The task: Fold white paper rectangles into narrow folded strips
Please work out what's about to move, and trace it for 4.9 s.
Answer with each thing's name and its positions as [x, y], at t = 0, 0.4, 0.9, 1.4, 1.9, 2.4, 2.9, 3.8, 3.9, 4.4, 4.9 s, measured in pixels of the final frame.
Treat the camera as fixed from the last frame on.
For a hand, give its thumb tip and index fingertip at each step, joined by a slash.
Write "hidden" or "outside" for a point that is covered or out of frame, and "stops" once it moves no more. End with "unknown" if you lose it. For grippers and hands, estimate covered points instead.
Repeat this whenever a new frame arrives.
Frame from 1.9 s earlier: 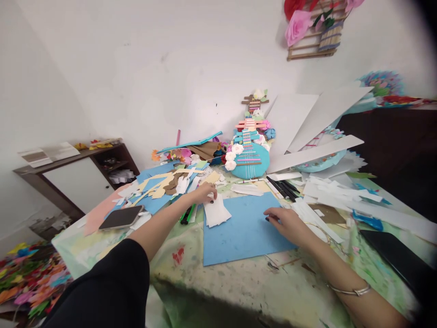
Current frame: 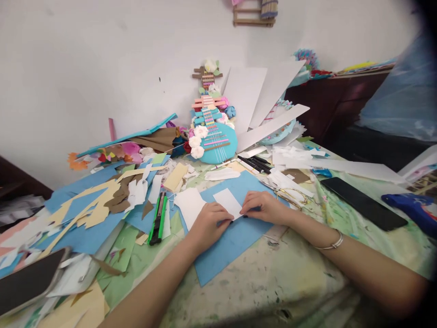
left hand: [231, 220]/[237, 222] [233, 221]/[237, 224] [230, 221]/[235, 223] [229, 223]/[233, 224] [230, 222]/[232, 222] [229, 221]/[232, 222] [232, 220]/[235, 222] [235, 226]/[237, 228] [237, 231]/[237, 228] [237, 235]/[240, 225] [237, 235]/[241, 226]

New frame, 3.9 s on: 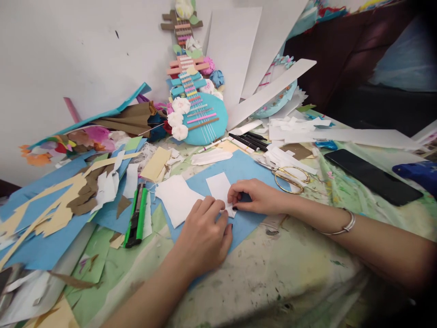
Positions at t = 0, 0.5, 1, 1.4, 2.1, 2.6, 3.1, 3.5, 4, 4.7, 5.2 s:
left hand: [229, 223]/[230, 218] [230, 227]/[233, 215] [230, 228]/[234, 216] [230, 228]/[234, 218] [230, 228]/[234, 220] [230, 228]/[235, 216] [229, 229]/[236, 217] [226, 230]/[236, 215] [224, 232]/[237, 216] [220, 233]/[234, 215] [229, 240]/[232, 221]
right hand: [237, 207]/[231, 205] [236, 206]/[231, 204] [234, 205]/[230, 203] [235, 206]/[230, 203] [234, 207]/[230, 203] [235, 206]/[231, 203] [235, 206]/[230, 204] [233, 206]/[232, 201] [237, 202]/[236, 198] [228, 209]/[237, 199] [229, 209]/[237, 199]

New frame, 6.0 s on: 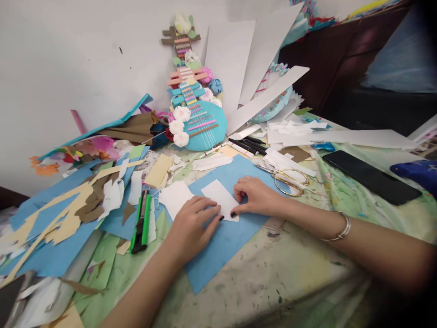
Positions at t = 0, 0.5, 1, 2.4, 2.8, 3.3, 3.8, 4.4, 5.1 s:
white paper rectangle: [221, 200] [231, 180] [230, 178] [232, 176] [224, 196] [225, 201] stops
left hand: [220, 217]/[225, 211] [216, 211]/[221, 200] [209, 206]/[215, 197] [207, 206]/[214, 193] [207, 207]/[213, 205] [222, 216]/[225, 219] [223, 215]/[229, 217] [226, 217]/[234, 223] [227, 216]/[235, 216]
right hand: [231, 213]/[240, 202] [233, 201]/[227, 183] [239, 194]/[233, 192] [240, 183]/[236, 188] [240, 185]/[231, 187] [232, 196]/[229, 201] [242, 207]/[239, 212] [243, 210]/[240, 220] [241, 212]/[236, 214]

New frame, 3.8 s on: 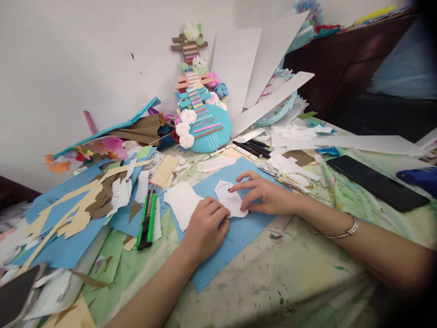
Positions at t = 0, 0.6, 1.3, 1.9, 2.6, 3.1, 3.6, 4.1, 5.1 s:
left hand: [227, 216]/[232, 218] [229, 218]/[238, 224] [231, 217]/[238, 217] [229, 217]/[234, 214] [230, 221]/[240, 222] [233, 238]/[241, 226] [233, 238]/[244, 227] [260, 265]/[249, 225] [272, 286]/[248, 224]
right hand: [245, 209]/[243, 214] [246, 212]/[244, 221] [245, 214]/[239, 215] [243, 214]/[239, 214] [244, 214]/[240, 213] [243, 213]/[241, 214] [242, 213]/[241, 213] [242, 213]/[241, 209] [245, 211]/[247, 204]

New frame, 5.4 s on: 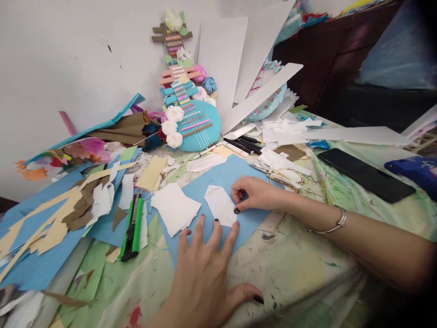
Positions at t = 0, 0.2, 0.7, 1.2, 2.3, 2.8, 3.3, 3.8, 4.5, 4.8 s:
white paper rectangle: [221, 206] [221, 206] [220, 206] [216, 204] [214, 199] [223, 198] stops
left hand: [263, 294]/[239, 225] [262, 291]/[235, 223] [260, 302]/[234, 231] [254, 282]/[232, 236] [210, 211]/[208, 199] [206, 207]/[211, 209] [206, 211]/[209, 203] [206, 210]/[210, 211] stops
right hand: [236, 211]/[239, 205] [236, 211]/[239, 205] [236, 211]/[238, 207] [235, 232]/[229, 233] [234, 198]/[233, 203] [239, 191]/[239, 197] [242, 194]/[239, 198] [242, 195]/[240, 197] [243, 195]/[241, 194] [242, 193]/[242, 193]

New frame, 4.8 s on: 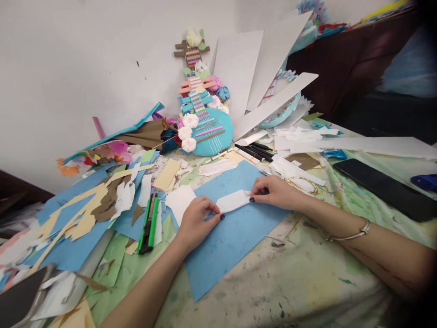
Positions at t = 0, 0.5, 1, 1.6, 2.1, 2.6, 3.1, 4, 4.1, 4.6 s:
left hand: [219, 213]/[219, 215] [218, 210]/[219, 214] [218, 211]/[218, 215] [217, 211]/[217, 216] [217, 212]/[231, 210] [226, 222]/[233, 210] [227, 222]/[235, 208] [220, 222]/[226, 216] [220, 223]/[225, 217] [234, 224]/[232, 210]
right hand: [252, 199]/[252, 199] [253, 198]/[253, 199] [252, 197]/[253, 199] [251, 198]/[253, 199] [251, 198]/[244, 205] [247, 212]/[247, 212] [250, 209]/[242, 207] [260, 200]/[250, 207] [261, 200]/[250, 206] [255, 204]/[249, 205]

